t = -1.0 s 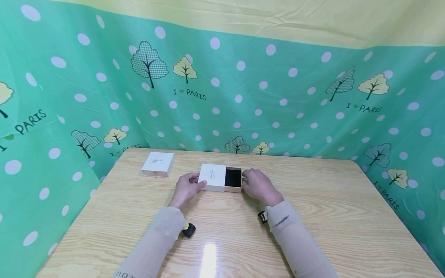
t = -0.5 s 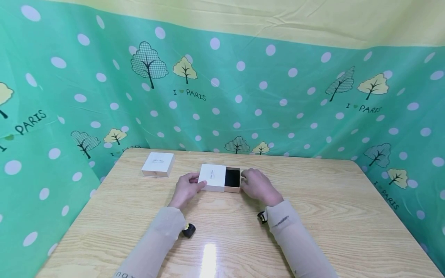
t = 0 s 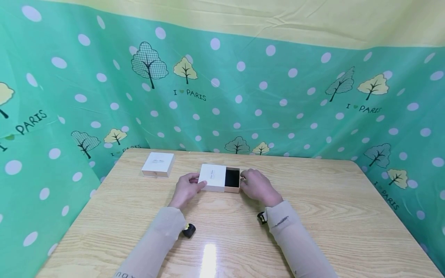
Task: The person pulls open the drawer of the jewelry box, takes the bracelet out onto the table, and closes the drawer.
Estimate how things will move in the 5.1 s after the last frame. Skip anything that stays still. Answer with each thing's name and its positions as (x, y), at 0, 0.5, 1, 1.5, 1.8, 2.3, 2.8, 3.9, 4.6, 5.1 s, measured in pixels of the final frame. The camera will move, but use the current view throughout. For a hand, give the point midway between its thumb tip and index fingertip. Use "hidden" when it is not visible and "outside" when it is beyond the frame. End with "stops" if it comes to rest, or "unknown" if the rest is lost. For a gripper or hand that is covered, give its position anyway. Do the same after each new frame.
right hand: (239, 180) (238, 181) (237, 182) (236, 183) (234, 184) (233, 185) (233, 188) (231, 187) stops

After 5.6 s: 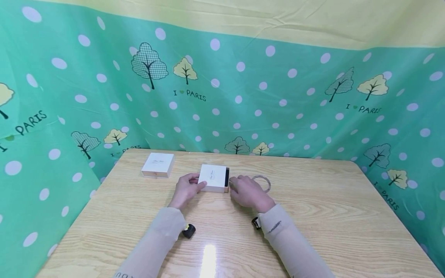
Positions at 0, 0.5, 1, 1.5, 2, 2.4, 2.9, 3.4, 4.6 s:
right hand: (227, 188) (226, 188) (226, 192) (225, 191) (223, 188) (225, 188) (225, 177) (219, 168) (220, 173)

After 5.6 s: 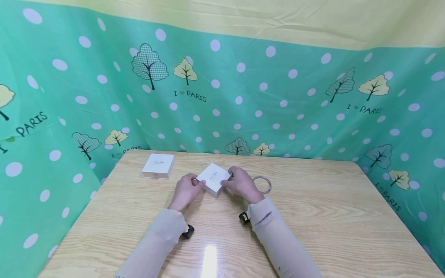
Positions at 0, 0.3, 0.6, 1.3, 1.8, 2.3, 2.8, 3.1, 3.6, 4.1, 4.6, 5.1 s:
left hand: (198, 181) (196, 179) (198, 181) (203, 182) (204, 182) (202, 181) (202, 179) (197, 179) (177, 172) (160, 166) (151, 161) (148, 157)
right hand: (222, 178) (222, 180) (222, 182) (222, 183) (220, 188) (219, 189) (221, 182) (218, 172) (195, 178) (177, 177) (168, 178) (159, 183)

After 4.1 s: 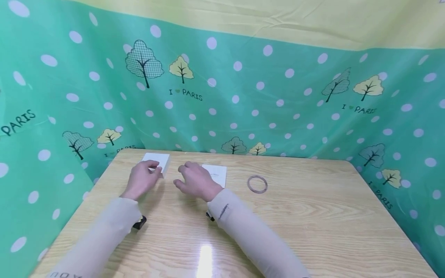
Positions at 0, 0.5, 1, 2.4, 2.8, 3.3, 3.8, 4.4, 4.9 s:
white jewelry box with drawer: (153, 164) (154, 165) (155, 165) (156, 166) (156, 167) (158, 168) (159, 170) stops
left hand: (154, 166) (146, 161) (143, 156) (147, 158) (148, 160) (149, 161) (150, 163) stops
right hand: (173, 177) (163, 178) (154, 183) (154, 185) (156, 185) (156, 186) (158, 187) (160, 189) (161, 190)

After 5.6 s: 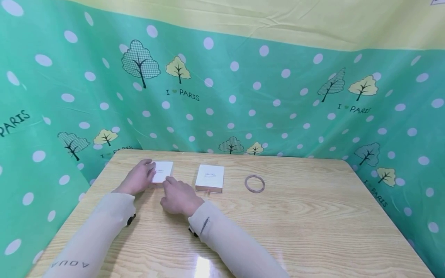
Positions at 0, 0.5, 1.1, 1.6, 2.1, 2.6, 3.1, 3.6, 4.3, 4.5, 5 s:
white jewelry box with drawer: (159, 174) (161, 176) (162, 177) (163, 178) (165, 180) (166, 182) (167, 184) (168, 185) (170, 187) stops
left hand: (150, 168) (151, 169) (153, 171) (155, 173) (156, 174) (157, 176) (158, 178) (159, 179) (161, 182) stops
right hand: (159, 193) (161, 194) (163, 195) (165, 197) (167, 198) (168, 200) (171, 202) (172, 204) (174, 206) stops

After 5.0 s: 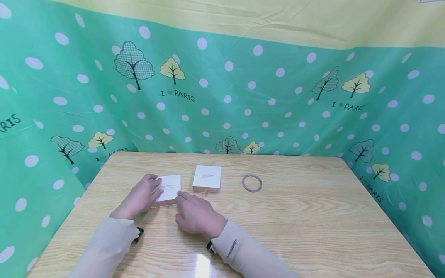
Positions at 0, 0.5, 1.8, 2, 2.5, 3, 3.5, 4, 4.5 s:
white jewelry box with drawer: (167, 190) (168, 191) (169, 193) (169, 195) (170, 196) (170, 198) (172, 200) (173, 202) (174, 203)
left hand: (157, 185) (157, 186) (158, 188) (158, 190) (158, 192) (159, 196) (160, 198) (162, 200) (164, 203)
right hand: (173, 209) (174, 210) (173, 209) (171, 211) (174, 213) (176, 215) (179, 214) (181, 212) (182, 211)

